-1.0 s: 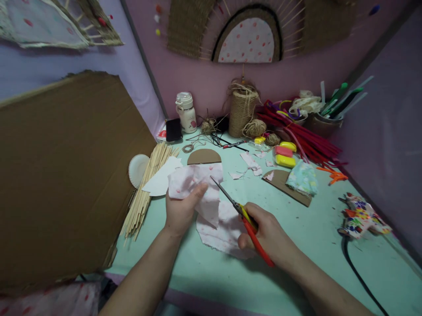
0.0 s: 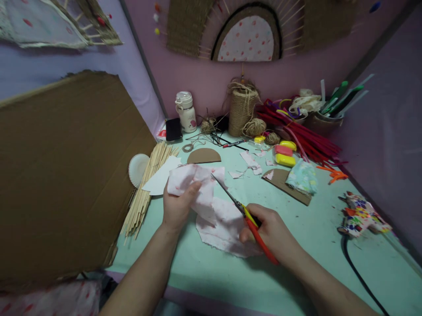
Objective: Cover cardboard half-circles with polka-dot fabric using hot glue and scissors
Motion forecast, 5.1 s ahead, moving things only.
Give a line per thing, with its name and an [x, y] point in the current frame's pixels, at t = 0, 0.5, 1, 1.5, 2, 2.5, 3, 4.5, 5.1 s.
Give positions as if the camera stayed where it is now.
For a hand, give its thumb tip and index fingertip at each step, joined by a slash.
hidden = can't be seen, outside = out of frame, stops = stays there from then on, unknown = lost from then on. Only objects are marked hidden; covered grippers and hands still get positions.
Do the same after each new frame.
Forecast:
red and yellow scissors: [243, 209] [241, 210] [243, 210] [241, 209] [241, 209] [243, 208] [261, 194] [277, 190] [278, 193]
rounded polka-dot fabric piece: [198, 185] [198, 189] [200, 189] [199, 190] [202, 192] [205, 194] [209, 198] [238, 194] [227, 199]
left hand: [200, 181]/[191, 170] [203, 182]/[190, 168] [205, 184]/[193, 170] [201, 180]/[191, 168] [205, 182]/[196, 169] [209, 184]/[200, 172] [211, 183]/[208, 175] [233, 198]/[243, 191] [210, 207]/[237, 197]
right hand: [237, 229]/[255, 228] [236, 236]/[246, 226] [239, 233]/[253, 229] [238, 234]/[252, 227] [236, 236]/[247, 226] [240, 229]/[253, 227] [277, 189]/[247, 208] [251, 197]/[257, 196] [251, 204]/[257, 197]

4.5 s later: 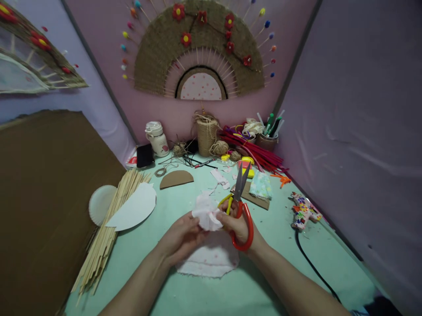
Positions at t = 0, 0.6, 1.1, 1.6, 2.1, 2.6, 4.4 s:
red and yellow scissors: [237, 203] [238, 205] [231, 208] [220, 217] [209, 235] [210, 235] [215, 226]
rounded polka-dot fabric piece: [207, 212] [196, 219] [199, 223] [172, 199] [172, 205] [181, 208] [178, 205]
left hand: [201, 217]/[212, 209] [178, 230]/[206, 216] [202, 219]/[208, 206] [186, 208]/[189, 206] [162, 207]/[177, 202] [175, 214]/[187, 210] [176, 215]/[181, 215]
right hand: [217, 214]/[224, 211] [217, 220]/[223, 213] [213, 220]/[220, 214] [216, 219]/[210, 228] [211, 238]/[206, 258] [217, 244]/[201, 250] [205, 238]/[220, 244]

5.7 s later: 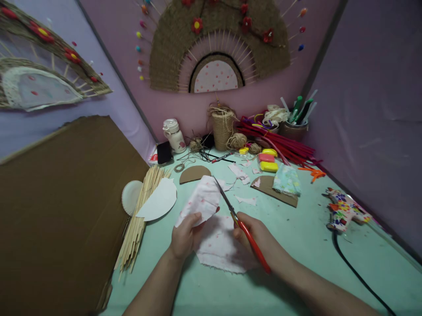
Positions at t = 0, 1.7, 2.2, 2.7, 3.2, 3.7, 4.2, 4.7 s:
red and yellow scissors: [235, 218] [239, 211] [250, 188] [237, 182] stops
rounded polka-dot fabric piece: [201, 200] [198, 197] [197, 196] [215, 206] [220, 207] [226, 212] [227, 209] [232, 212]
left hand: [203, 211]/[210, 210] [201, 211]/[199, 210] [202, 209]/[205, 199] [217, 224]/[217, 223] [184, 197]/[199, 185] [196, 195]/[216, 194] [202, 202]/[202, 189] unknown
right hand: [226, 228]/[241, 234] [230, 215]/[242, 229] [256, 200]/[255, 194] [232, 211]/[230, 211] [245, 216]/[236, 201] [250, 204]/[245, 193] [250, 193]/[258, 190] [256, 201]/[261, 188]

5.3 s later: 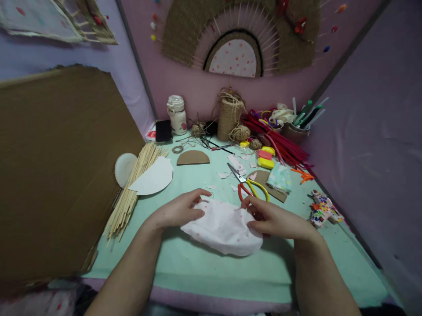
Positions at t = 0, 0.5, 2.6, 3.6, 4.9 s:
rounded polka-dot fabric piece: [223, 227] [215, 225] [217, 217] [230, 282] [209, 251]
left hand: [202, 214]/[212, 197] [202, 216]/[202, 190] unknown
right hand: [250, 229]/[242, 216] [236, 223]/[236, 207] [246, 194]/[245, 178] [273, 287]/[259, 275] [232, 231]/[235, 234]

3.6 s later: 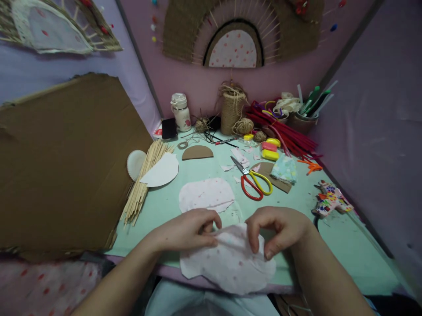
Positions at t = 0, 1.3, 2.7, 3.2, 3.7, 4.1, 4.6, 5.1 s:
rounded polka-dot fabric piece: [228, 259] [212, 236] [209, 207] stops
left hand: [216, 242]/[219, 229] [189, 216]/[186, 220] [209, 216]/[201, 191] stops
right hand: [266, 262]/[254, 253] [233, 218]/[237, 221] [272, 209]/[272, 194] [339, 208]/[335, 208] [325, 194]/[326, 212] [322, 191]/[340, 183] [312, 191]/[326, 183] [311, 193]/[326, 184]

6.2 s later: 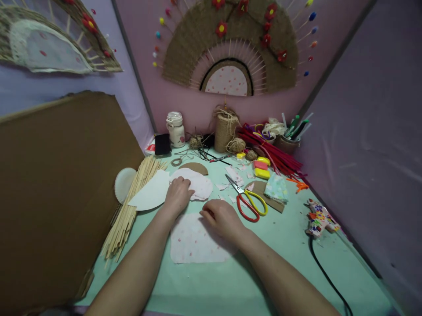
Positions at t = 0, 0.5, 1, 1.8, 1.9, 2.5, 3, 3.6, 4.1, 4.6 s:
cardboard half-circle: [195, 168] [195, 168] [196, 157] [208, 189] [210, 195] [231, 252] [258, 229] [264, 227] [232, 222] [236, 230]
left hand: [191, 188]/[189, 187] [196, 196]/[194, 192] [198, 196]/[197, 188] [304, 300]/outside outside [221, 254]/[227, 242] [243, 262]/[243, 242] [208, 245]/[195, 217] [183, 217]/[182, 214] [188, 221]/[191, 211]
right hand: [202, 211]/[203, 215] [203, 172]/[205, 168] [201, 159]/[204, 156] unknown

